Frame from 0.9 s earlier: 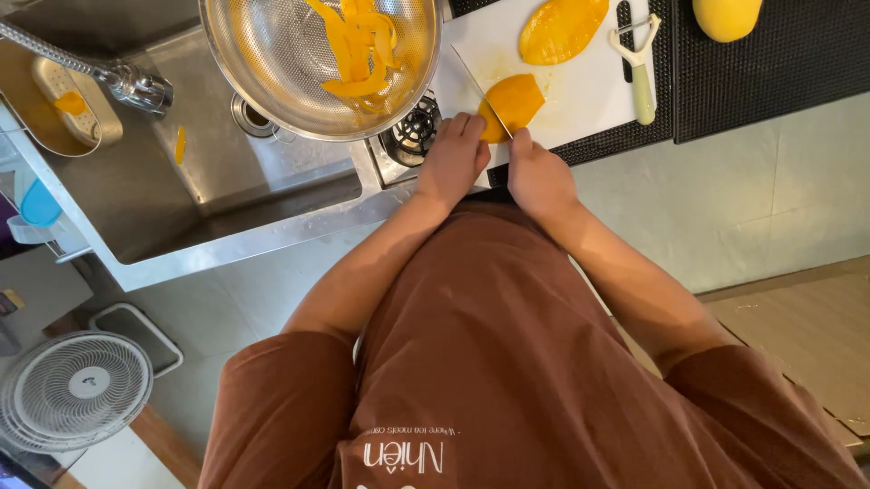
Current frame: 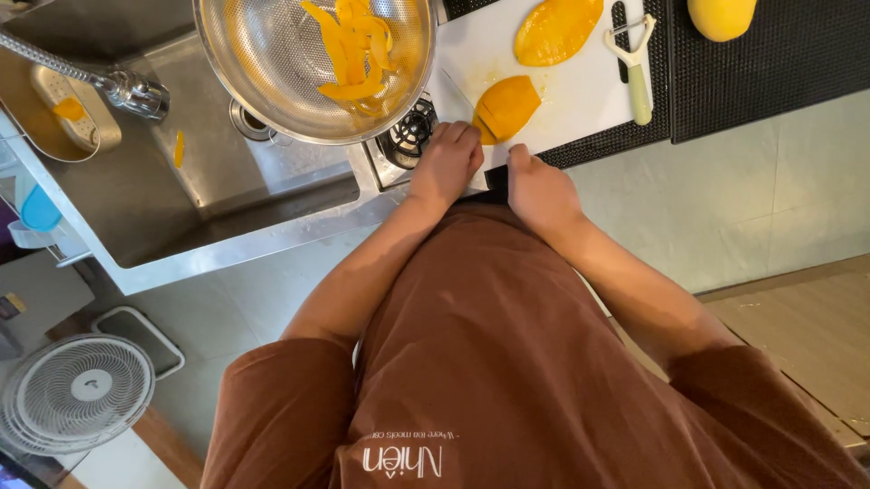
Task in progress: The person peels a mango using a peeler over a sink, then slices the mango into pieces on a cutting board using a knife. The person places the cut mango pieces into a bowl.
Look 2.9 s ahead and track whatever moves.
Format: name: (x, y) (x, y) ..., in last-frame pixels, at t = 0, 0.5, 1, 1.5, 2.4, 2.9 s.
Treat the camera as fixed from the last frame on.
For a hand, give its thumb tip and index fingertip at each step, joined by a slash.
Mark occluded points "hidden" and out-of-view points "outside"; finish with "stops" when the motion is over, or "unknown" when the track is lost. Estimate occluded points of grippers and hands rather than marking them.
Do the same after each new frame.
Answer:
kitchen knife with black handle: (485, 128) (491, 146) (491, 148) (488, 145) (570, 116) (593, 128)
small mango scrap: (487, 137) (480, 140) hidden hidden (447, 106) hidden
left hand: (475, 142)/(474, 135) (476, 145)/(470, 144) (480, 147)/(466, 147) (461, 127)/(455, 121) (441, 117)/(447, 100) (482, 134)/(544, 115)
right hand: (516, 170)/(520, 166) (525, 196)/(525, 186) (524, 193)/(524, 171) (513, 182)/(517, 179) (583, 163)/(593, 170) (604, 176)/(612, 181)

